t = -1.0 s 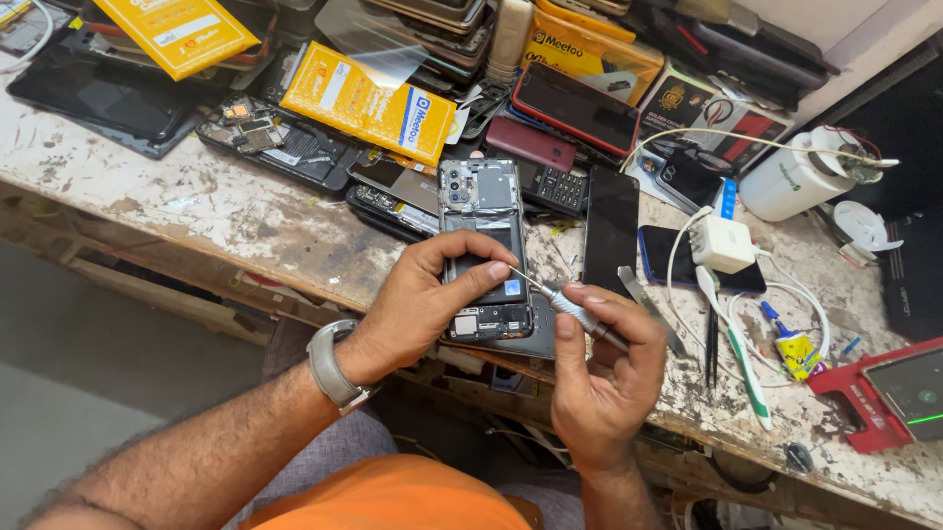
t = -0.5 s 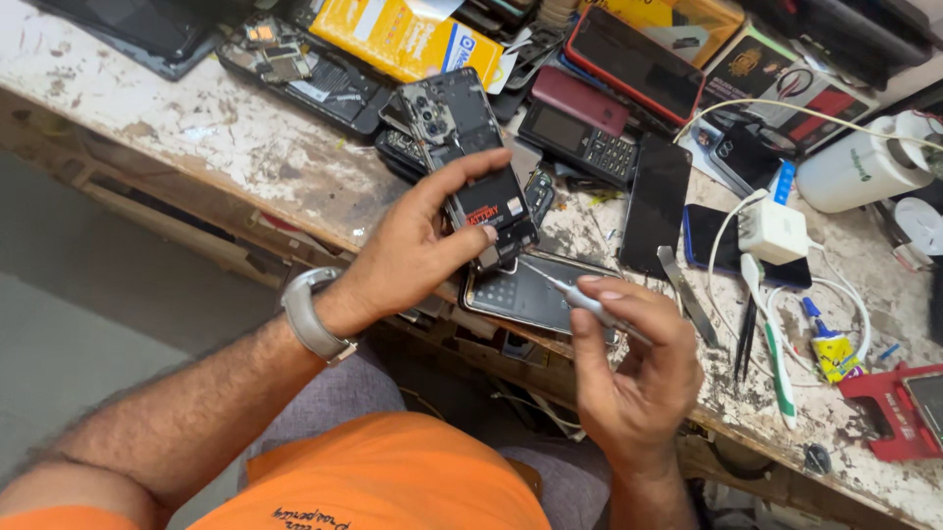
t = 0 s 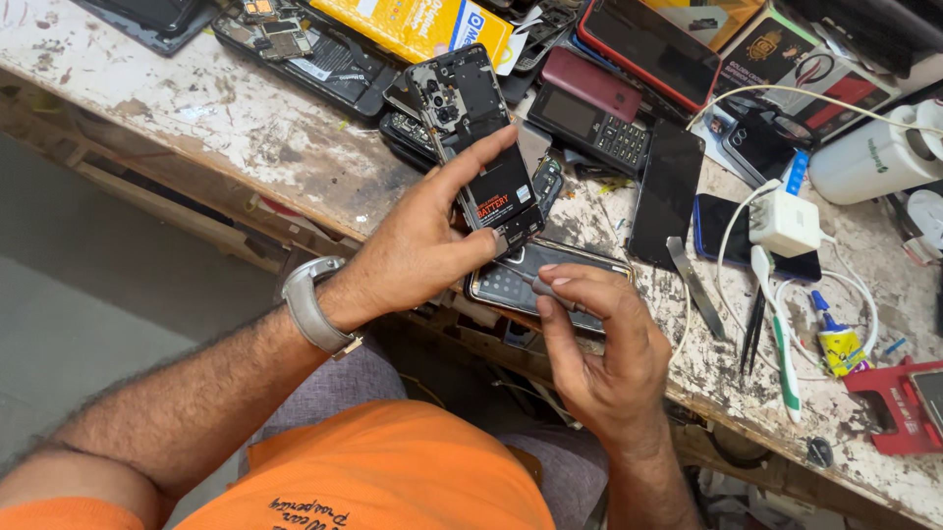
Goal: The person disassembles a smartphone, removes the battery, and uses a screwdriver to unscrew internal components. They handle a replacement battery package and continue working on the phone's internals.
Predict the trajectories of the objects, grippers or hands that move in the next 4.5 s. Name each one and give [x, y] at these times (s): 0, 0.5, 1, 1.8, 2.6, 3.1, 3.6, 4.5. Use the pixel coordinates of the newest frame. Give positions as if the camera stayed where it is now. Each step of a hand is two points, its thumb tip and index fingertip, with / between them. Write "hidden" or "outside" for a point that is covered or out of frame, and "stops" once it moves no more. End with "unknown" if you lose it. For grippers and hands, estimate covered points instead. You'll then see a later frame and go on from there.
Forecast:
opened smartphone with exposed internals: [474, 152] [484, 157] [480, 141] [482, 116] [500, 65] [490, 99] [439, 26] [475, 193]
silver precision screwdriver: [554, 291] [552, 279] [550, 266] [551, 246] hidden hidden [743, 218] [613, 313]
left hand: [492, 238]/[512, 124] [496, 241]/[519, 129] [495, 233]/[518, 119] [498, 213]/[518, 92] [511, 113]/[520, 50] [500, 138]/[510, 65] [466, 86]/outside [498, 240]/[499, 213]
right hand: [541, 301]/[565, 285] [544, 306]/[552, 275] [552, 297]/[577, 276] [571, 282]/[561, 230] [654, 145]/[691, 111] [665, 178]/[706, 151] [711, 210]/[788, 201] [594, 312]/[625, 291]

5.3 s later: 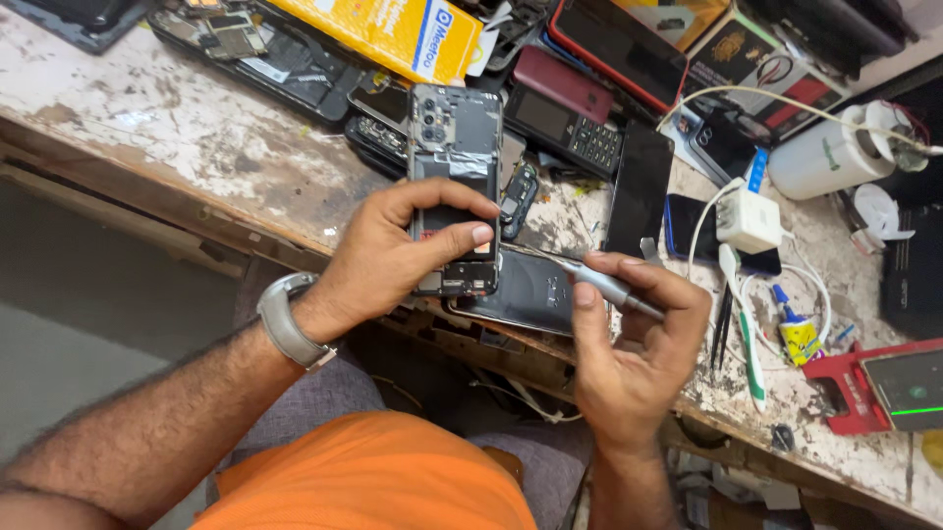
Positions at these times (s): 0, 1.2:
silver precision screwdriver: [600, 283] [552, 275]
right hand: [582, 291]/[630, 271] [537, 285]/[577, 265]

